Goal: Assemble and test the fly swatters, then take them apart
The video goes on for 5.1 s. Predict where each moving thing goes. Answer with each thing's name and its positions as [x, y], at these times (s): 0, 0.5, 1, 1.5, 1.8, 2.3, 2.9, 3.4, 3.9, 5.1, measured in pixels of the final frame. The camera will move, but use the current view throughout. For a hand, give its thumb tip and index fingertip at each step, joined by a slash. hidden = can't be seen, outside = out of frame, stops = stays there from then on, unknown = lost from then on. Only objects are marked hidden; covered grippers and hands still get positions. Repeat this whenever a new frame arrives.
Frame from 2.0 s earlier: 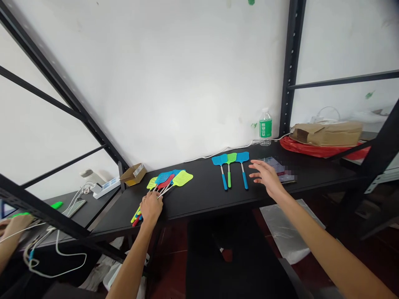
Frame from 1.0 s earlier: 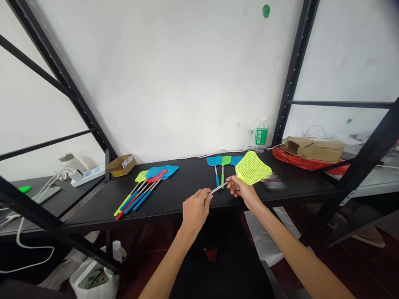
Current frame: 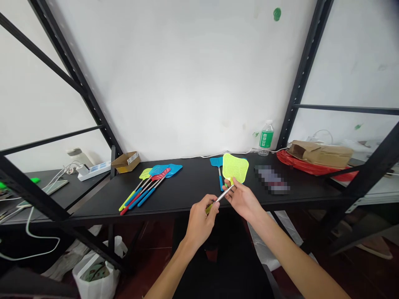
yellow-green telescopic fly swatter: [230, 186] [233, 183] [233, 182] [233, 182] [233, 184] [231, 183] [231, 187] [228, 194] [232, 192] [231, 187]
left hand: [218, 203]/[220, 204] [220, 203]/[224, 207] [220, 203]/[224, 207] [220, 203]/[224, 207] [221, 203]/[225, 208] [220, 203]/[223, 209] [215, 202]/[219, 207] [213, 206]/[216, 210] [209, 202]/[211, 211] [202, 194]/[203, 195]
right hand: [232, 177]/[230, 180] [237, 174]/[234, 176] [235, 175]/[233, 178] [236, 176]/[232, 176] [236, 177]/[232, 175] [234, 179]/[228, 180] [226, 184]/[223, 194] [223, 186]/[231, 199] [225, 184]/[235, 196] [234, 176]/[240, 192]

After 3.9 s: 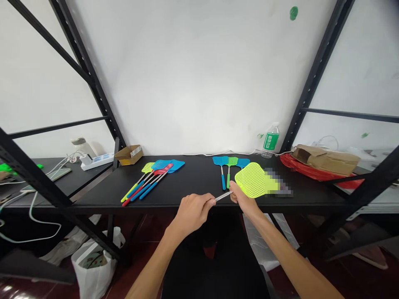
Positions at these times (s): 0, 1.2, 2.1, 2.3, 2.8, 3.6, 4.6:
yellow-green telescopic fly swatter: [236, 190] [235, 186] [234, 183] [234, 183] [232, 182] [231, 181] [228, 180]
left hand: [212, 199]/[214, 208] [205, 191]/[206, 191] [200, 189]/[200, 189] [198, 188]/[200, 190] [192, 186]/[194, 188] [189, 186]/[192, 187] [181, 184]/[186, 183]
right hand: [229, 182]/[238, 194] [238, 175]/[244, 191] [243, 172]/[248, 186] [245, 171]/[251, 185] [245, 171]/[252, 185] [245, 171]/[252, 184] [247, 171]/[255, 183]

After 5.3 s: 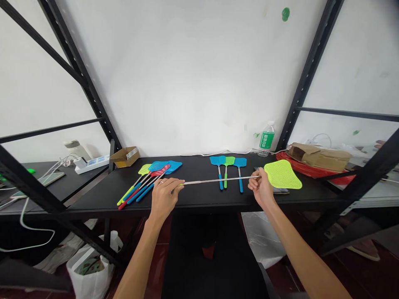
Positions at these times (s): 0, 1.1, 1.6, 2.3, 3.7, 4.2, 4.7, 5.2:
yellow-green telescopic fly swatter: [229, 179] [228, 179] [225, 179] [223, 180] stops
left hand: [182, 185]/[186, 183] [179, 180]/[183, 185] [179, 182]/[180, 189] [181, 183]/[181, 191] [176, 181]/[175, 192] [178, 182]/[177, 188] stops
right hand: [258, 167]/[256, 179] [247, 173]/[242, 177] stops

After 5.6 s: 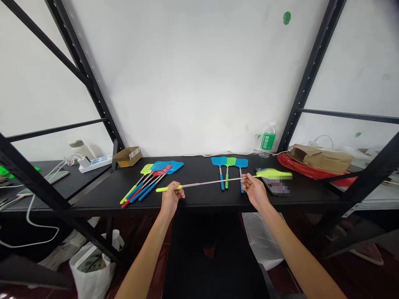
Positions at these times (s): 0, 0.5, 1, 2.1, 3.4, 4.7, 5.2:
yellow-green telescopic fly swatter: [224, 180] [222, 180] [223, 181] [219, 177] [242, 185] [223, 187] [206, 164]
left hand: [179, 185]/[178, 189] [179, 182]/[178, 192] [177, 179]/[176, 196] [170, 183]/[171, 183] [183, 196]/[185, 188] [203, 195]/[203, 194] [198, 177]/[199, 174]
right hand: [247, 174]/[243, 176] [248, 174]/[244, 176] [249, 174]/[245, 176] [255, 172]/[252, 172] [301, 169]/[298, 162] [243, 177]/[238, 169] [265, 164]/[263, 160]

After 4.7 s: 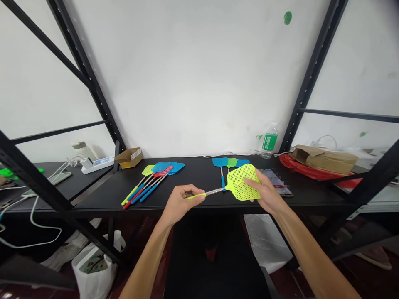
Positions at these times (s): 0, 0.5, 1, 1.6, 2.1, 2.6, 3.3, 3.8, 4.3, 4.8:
yellow-green telescopic fly swatter: [224, 189] [207, 165] [213, 168] stops
blue telescopic fly swatter: [149, 179] [149, 179] [149, 179] [149, 179] [149, 176] [164, 163] [232, 184] stops
left hand: [205, 197]/[204, 196] [199, 178]/[200, 175] [219, 180]/[217, 177] [140, 189]/[134, 187] [138, 189]/[136, 189] [155, 180]/[157, 180] [218, 202]/[220, 196] [216, 204]/[217, 206] [213, 202]/[214, 204] [208, 197]/[210, 196]
right hand: [245, 178]/[240, 171] [267, 166]/[266, 162] [264, 167]/[260, 166] [253, 172]/[249, 172] [254, 172]/[250, 172] [254, 171]/[251, 172] [235, 179]/[231, 184] [231, 183]/[240, 197] [231, 181]/[239, 193] [232, 179]/[239, 192]

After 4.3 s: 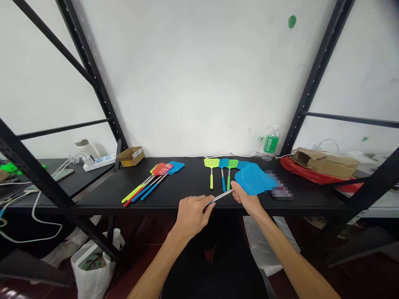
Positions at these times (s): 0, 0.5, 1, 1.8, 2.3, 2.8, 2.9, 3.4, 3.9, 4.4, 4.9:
blue telescopic fly swatter: [234, 189] [235, 187] [233, 186] [231, 185] [232, 182] [238, 189] [235, 188] [232, 186] [226, 193] [224, 191] [225, 186]
left hand: [213, 202]/[215, 204] [208, 197]/[210, 196] [207, 195]/[209, 194] [198, 191]/[200, 192] [191, 187]/[194, 187] [197, 190]/[201, 188] [196, 189]/[201, 184] [207, 189]/[211, 197] [206, 188]/[204, 208] [200, 187]/[194, 204] [208, 182]/[204, 197]
right hand: [231, 182]/[240, 194] [232, 180]/[239, 192] [236, 179]/[242, 191] [238, 176]/[244, 188] [247, 173]/[254, 186] [246, 175]/[246, 193] [241, 176]/[244, 197] [246, 171]/[251, 195] [233, 179]/[242, 204] [229, 183]/[236, 201] [234, 178]/[239, 195]

